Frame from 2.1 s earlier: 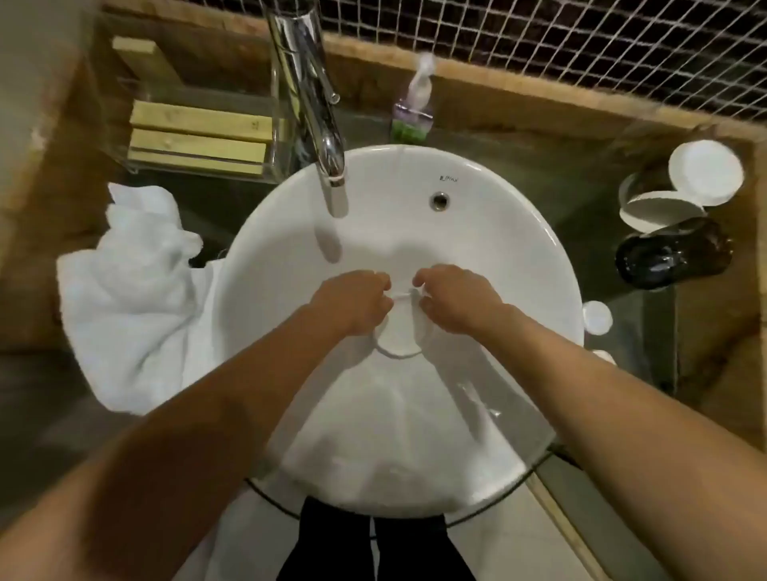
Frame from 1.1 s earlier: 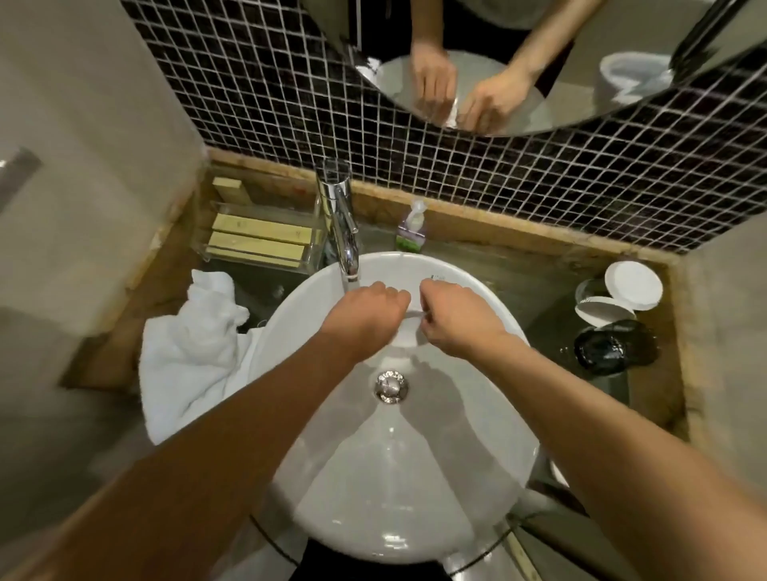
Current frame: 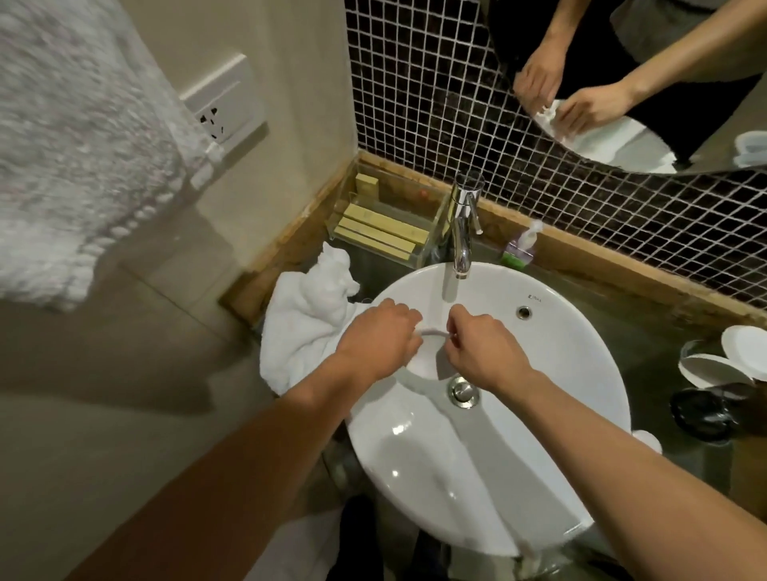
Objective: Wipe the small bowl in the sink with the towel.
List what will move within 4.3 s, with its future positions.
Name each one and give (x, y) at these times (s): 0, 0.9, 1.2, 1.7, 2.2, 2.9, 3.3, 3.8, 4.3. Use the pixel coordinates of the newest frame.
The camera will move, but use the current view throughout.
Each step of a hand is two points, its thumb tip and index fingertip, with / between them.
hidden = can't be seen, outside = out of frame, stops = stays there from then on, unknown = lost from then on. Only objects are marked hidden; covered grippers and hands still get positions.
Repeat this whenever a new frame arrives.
small white shell-shaped bowl: (431, 353) (411, 325) (421, 316) (419, 320) (431, 319) (438, 328) (444, 336) (433, 348) (433, 358)
white hand towel: (307, 320) (343, 322) (336, 317) (339, 323) (338, 329) (344, 331) stops
left hand: (421, 332)/(420, 315) (376, 294)/(369, 286) (416, 318)/(412, 307) (397, 322)/(402, 302) (419, 320)/(418, 311) (436, 320)/(437, 306) (435, 329)/(438, 312) (417, 339)/(430, 321) (426, 346)/(429, 335)
right hand: (448, 336)/(454, 332) (441, 315)/(434, 315) (448, 311)/(437, 315) (445, 307)/(437, 309) (455, 312)/(439, 306) (454, 323)/(439, 313) (461, 325)/(454, 319) (451, 336)/(443, 329) (447, 346)/(440, 338)

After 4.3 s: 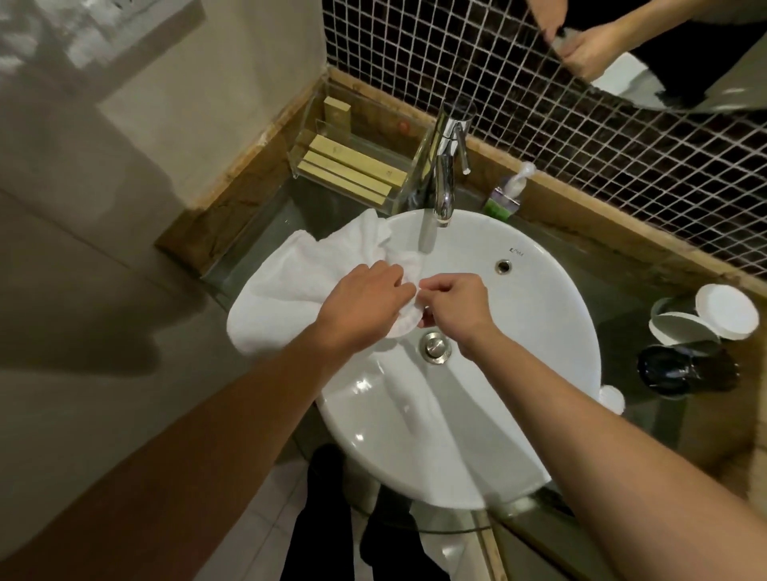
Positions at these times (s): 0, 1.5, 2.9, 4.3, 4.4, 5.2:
small white shell-shaped bowl: (406, 314) (427, 306) (423, 309) (416, 319) (412, 321) (362, 271)
white hand towel: (312, 281) (328, 285) (307, 285) (320, 285) (317, 286) (293, 270)
left hand: (399, 301)/(403, 289) (419, 299)/(414, 299) (375, 285)/(386, 280) (394, 308)/(400, 303) (385, 304)/(390, 297) (337, 267)/(348, 245)
right hand: (422, 301)/(415, 292) (446, 309)/(435, 308) (459, 326)/(449, 316) (443, 332)/(442, 319) (443, 330)/(438, 317) (382, 271)/(376, 251)

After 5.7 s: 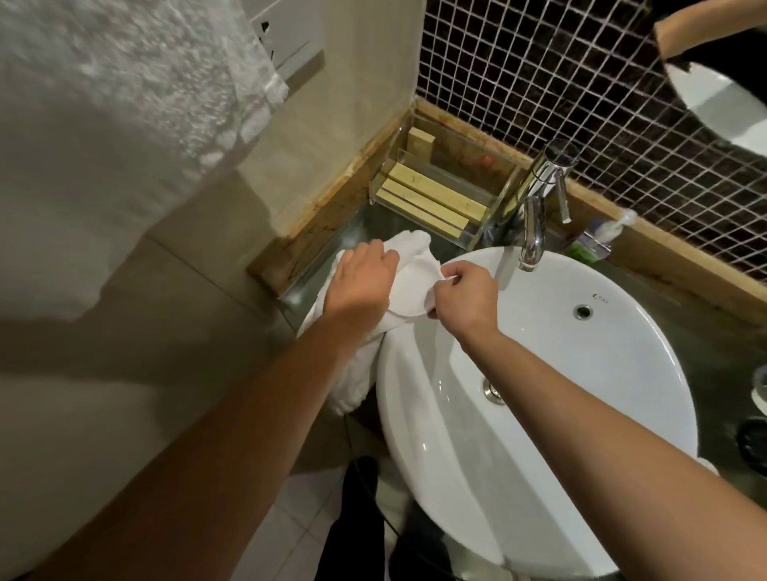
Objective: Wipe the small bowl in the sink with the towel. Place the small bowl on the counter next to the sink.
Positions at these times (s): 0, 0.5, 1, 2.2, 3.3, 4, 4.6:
small white shell-shaped bowl: (415, 289) (446, 295) (443, 294) (525, 308) (718, 337) (700, 335) (701, 335)
white hand towel: (362, 307) (350, 303) (356, 311) (355, 275) stops
left hand: (368, 287)/(380, 272) (429, 291)/(413, 271) (393, 278)/(398, 262) (500, 290)/(504, 288) (721, 330)/(692, 317) (704, 325)/(679, 321) (703, 327)/(677, 319)
right hand: (445, 286)/(441, 274) (478, 301)/(476, 286) (478, 305)/(476, 287) (562, 321)/(560, 306) (736, 348)/(751, 339) (715, 343)/(725, 335) (717, 344)/(727, 335)

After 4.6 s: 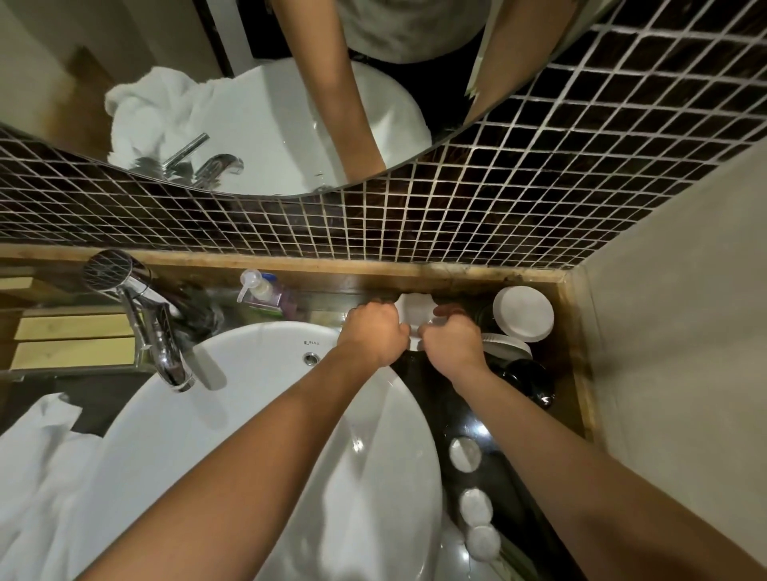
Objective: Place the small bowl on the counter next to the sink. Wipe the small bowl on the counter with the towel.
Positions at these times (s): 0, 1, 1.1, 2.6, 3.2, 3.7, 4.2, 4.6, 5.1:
small round white packet: (465, 454) (465, 454) (465, 454) (433, 396) (399, 324) stops
small round white packet: (475, 506) hidden hidden (447, 436) hidden hidden (427, 326) stops
left hand: (405, 319)/(390, 317) (450, 456)/(457, 409) (456, 467)/(462, 425) (431, 410)/(435, 378) (402, 332)/(404, 301) (406, 331)/(407, 310) (410, 337)/(407, 311) (410, 390)/(406, 363) (445, 522)/(439, 491)
right hand: (424, 326)/(432, 309) (472, 465)/(473, 422) (483, 482)/(482, 442) (448, 444)/(454, 421) (425, 341)/(420, 312) (420, 332)/(413, 298) (423, 339)/(420, 312) (443, 417)/(441, 379) (467, 566)/(471, 527)

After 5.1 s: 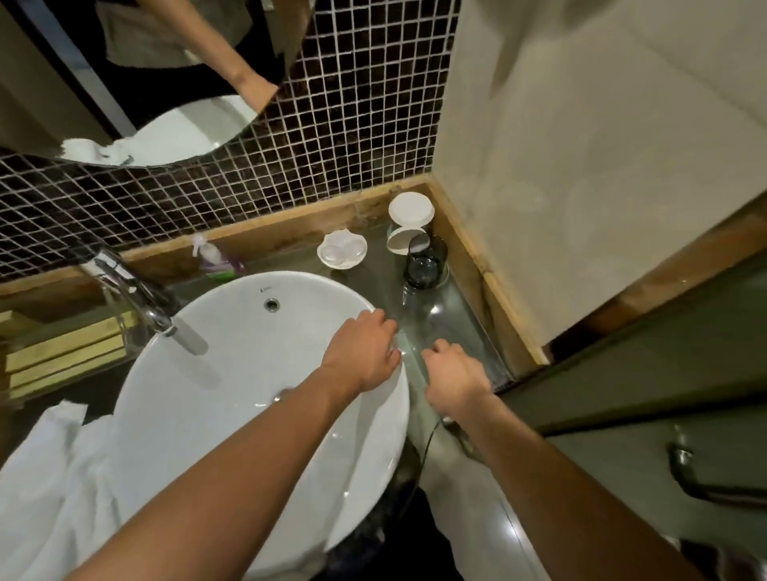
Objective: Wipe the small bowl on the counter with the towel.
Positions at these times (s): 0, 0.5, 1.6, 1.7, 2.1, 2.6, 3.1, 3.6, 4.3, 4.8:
small round white packet: hidden hidden (345, 248) (343, 246) (345, 250) (344, 263) (326, 248) (340, 243) stops
left hand: (398, 344)/(390, 333) (410, 356)/(404, 342) (333, 246)/(329, 242) (330, 248)/(327, 242) (328, 255)/(325, 242) (336, 259)/(332, 245) (326, 252)/(315, 235) (343, 247)/(331, 226) (340, 247)/(330, 237) (340, 244)/(330, 234)
right hand: (432, 381)/(428, 361) (445, 384)/(434, 360) (357, 256)/(342, 232) (355, 254)/(339, 231) (353, 257)/(339, 238) (353, 260)/(343, 238) (347, 256)/(339, 234) (343, 240)/(339, 231) (349, 243)/(344, 227) (347, 244)/(345, 225)

